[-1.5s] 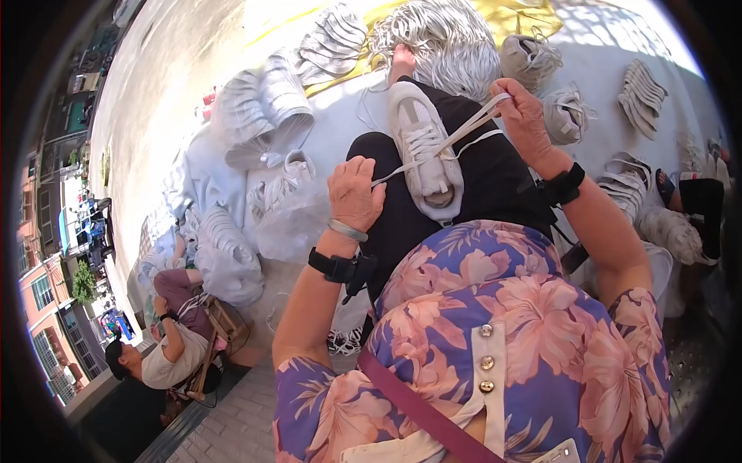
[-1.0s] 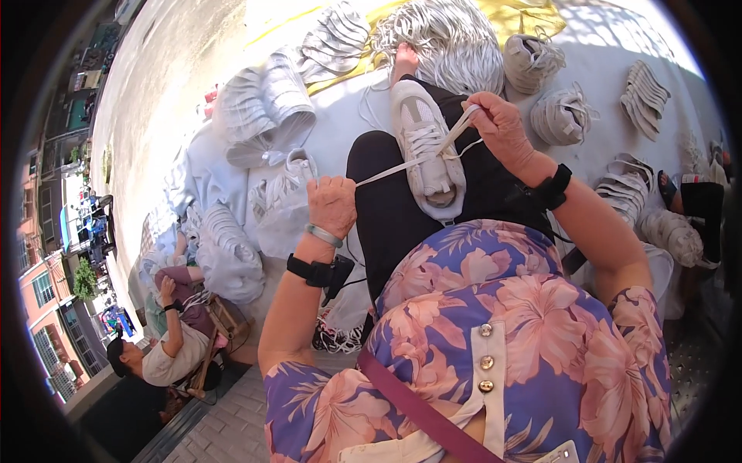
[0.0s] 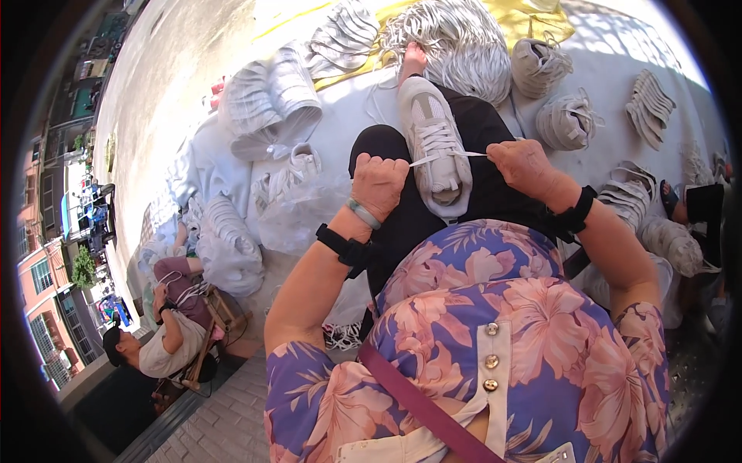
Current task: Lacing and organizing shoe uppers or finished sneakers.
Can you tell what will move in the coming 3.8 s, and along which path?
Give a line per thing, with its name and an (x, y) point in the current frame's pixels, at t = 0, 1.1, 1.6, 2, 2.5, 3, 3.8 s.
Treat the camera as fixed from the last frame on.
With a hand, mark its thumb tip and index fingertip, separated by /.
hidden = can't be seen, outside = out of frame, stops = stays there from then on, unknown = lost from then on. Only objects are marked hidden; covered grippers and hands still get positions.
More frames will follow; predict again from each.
white and beige sneaker upper: (435, 147) (435, 148) (435, 146) (427, 143) stops
white flat shoelace: (438, 149) (438, 151) (440, 149) (433, 144) (426, 143) (423, 140) (418, 141)
left hand: (396, 171)/(397, 175) (306, 217)/(308, 232) (427, 168)/(427, 179) (441, 180)/(435, 164) (431, 181)/(428, 164) (431, 176)/(428, 159) (379, 137)/(378, 133)
right hand: (497, 158)/(499, 160) (566, 150)/(569, 163) (465, 161)/(468, 167) (452, 147)/(456, 146) (444, 147)/(448, 145) (437, 145)/(445, 145) (405, 179)/(407, 180)

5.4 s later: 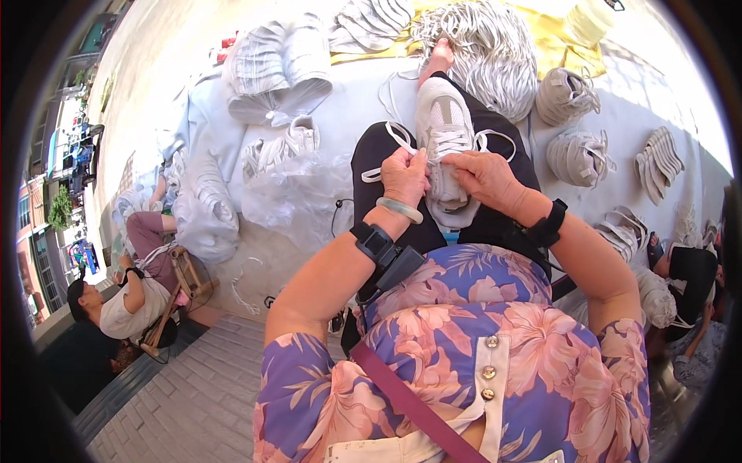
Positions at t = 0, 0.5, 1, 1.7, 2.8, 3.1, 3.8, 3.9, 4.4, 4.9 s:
left hand: (424, 150)/(425, 162) (423, 158)/(415, 167) (423, 158)/(416, 166) (442, 191)/(431, 160) (434, 175)/(430, 165) (434, 175)/(426, 167) (423, 161)/(418, 161) (427, 155)/(427, 158) (427, 169)/(424, 158) (440, 160)/(439, 154)
right hand: (459, 172)/(448, 162) (462, 186)/(444, 168) (459, 175)/(448, 158) (451, 170)/(441, 161) (545, 185)/(552, 189) (575, 223)/(579, 227) (472, 178)/(476, 170) (468, 175)/(475, 172) (526, 198)/(532, 203) (482, 183)/(492, 159)

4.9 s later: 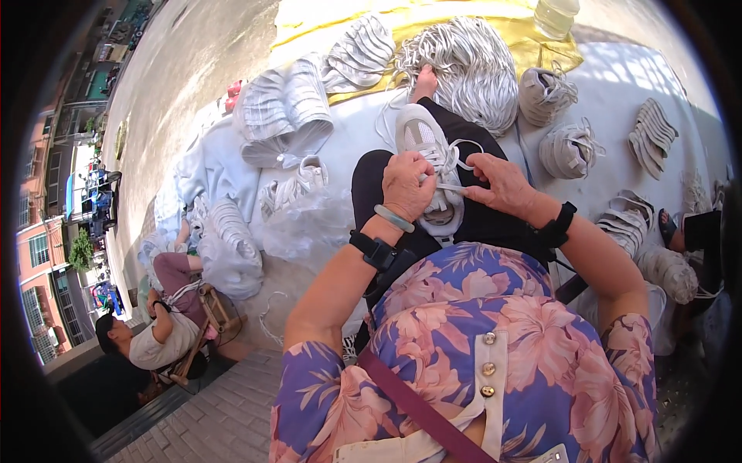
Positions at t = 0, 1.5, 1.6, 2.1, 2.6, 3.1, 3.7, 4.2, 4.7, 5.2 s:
left hand: (429, 179)/(428, 173) (439, 180)/(438, 177) (436, 183)/(435, 179) (305, 260)/(302, 260) (419, 187)/(411, 186) (428, 183)/(420, 185) (429, 185)/(422, 190) (429, 187)/(422, 196) (400, 226)/(394, 237) (382, 199)/(385, 200)
right hand: (470, 192)/(477, 169) (454, 194)/(459, 180) (454, 195)/(460, 179) (449, 196)/(455, 171) (459, 168)/(460, 163) (467, 163)/(461, 162) (456, 170)/(462, 175) (457, 171)/(462, 173) (461, 174)/(462, 173) (470, 180)/(463, 177)

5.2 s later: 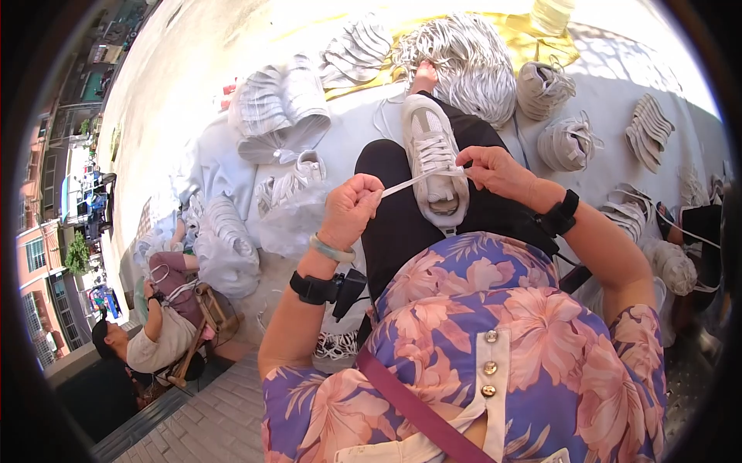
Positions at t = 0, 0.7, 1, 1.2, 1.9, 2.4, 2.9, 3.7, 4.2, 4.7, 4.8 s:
left hand: (380, 191)/(382, 193) (360, 221)/(362, 211) (372, 207)/(371, 204) (373, 221)/(368, 225) (295, 249)/(294, 250) (317, 268)/(313, 274) (410, 186)/(414, 189) (404, 172)/(405, 175) (413, 179)/(412, 183) (417, 175)/(417, 181) (418, 174)/(419, 181)
right hand: (468, 172)/(461, 169) (554, 167)/(548, 164) (559, 198)/(553, 183) (564, 194)/(561, 180) (621, 199)/(620, 188) (613, 226)/(612, 237) (472, 183)/(472, 199) (464, 167)/(465, 167) (464, 173)/(464, 172) (458, 170)/(466, 170) (460, 169)/(475, 173)

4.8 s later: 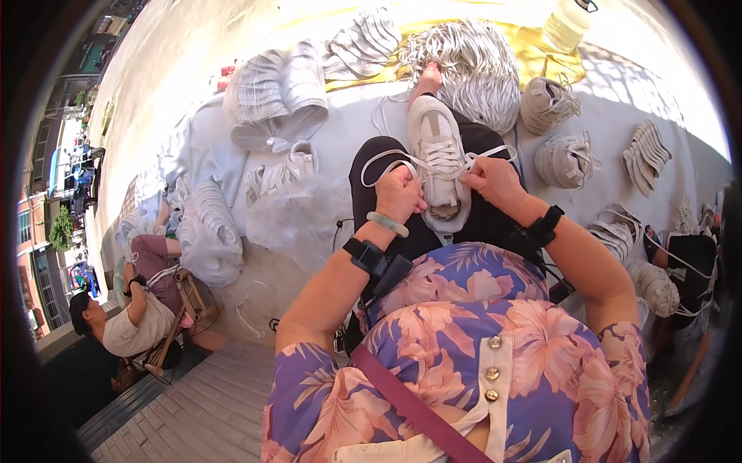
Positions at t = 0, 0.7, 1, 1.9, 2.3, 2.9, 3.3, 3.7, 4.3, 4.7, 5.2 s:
left hand: (422, 176)/(422, 184) (440, 198)/(424, 177) (435, 189)/(417, 181) (422, 179)/(422, 172) (428, 194)/(424, 186) (416, 175)/(411, 169) (411, 176)/(411, 170) (414, 183)/(413, 175) (438, 182)/(435, 178) stops
right hand: (464, 176)/(478, 181) (454, 193)/(475, 195) (462, 183)/(476, 192) (433, 184)/(433, 176) (515, 205)/(520, 204) (524, 211)/(524, 200) (469, 195)/(469, 189) (478, 203)/(482, 197) (450, 192)/(460, 175) (449, 195)/(457, 182) (458, 185)/(456, 183)

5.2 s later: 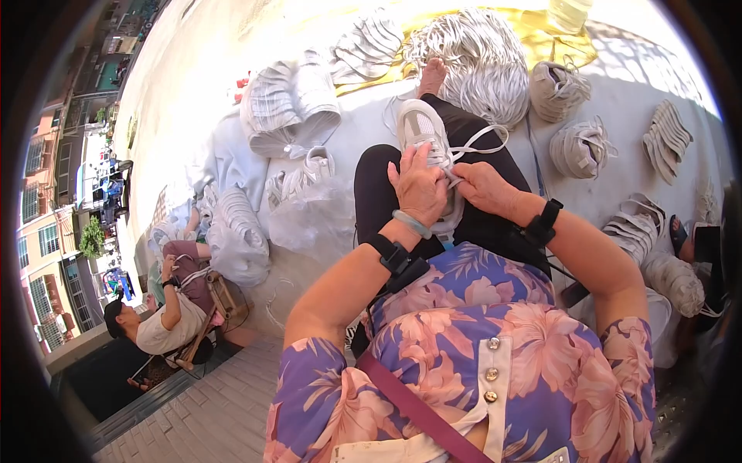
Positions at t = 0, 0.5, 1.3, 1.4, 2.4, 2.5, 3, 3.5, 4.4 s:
white flat shoelace: (442, 159) (430, 169) (439, 168) (438, 169) (439, 170) (442, 170) (440, 171) (440, 172) (441, 162)
left hand: (443, 182)/(439, 180) (343, 228)/(342, 226) (411, 191)/(409, 185) (412, 192)/(409, 187) (389, 225)/(387, 225) (385, 215)/(383, 214) (341, 230)/(340, 230) (389, 223)/(391, 233) (452, 202)/(453, 183)
right hand: (459, 184)/(458, 182) (459, 191)/(452, 169) (466, 157)/(467, 163) (466, 157)/(466, 163) (468, 186)/(467, 171) (477, 193)/(477, 178) (569, 191)/(566, 186) (501, 200)/(501, 211) (464, 173)/(465, 177)

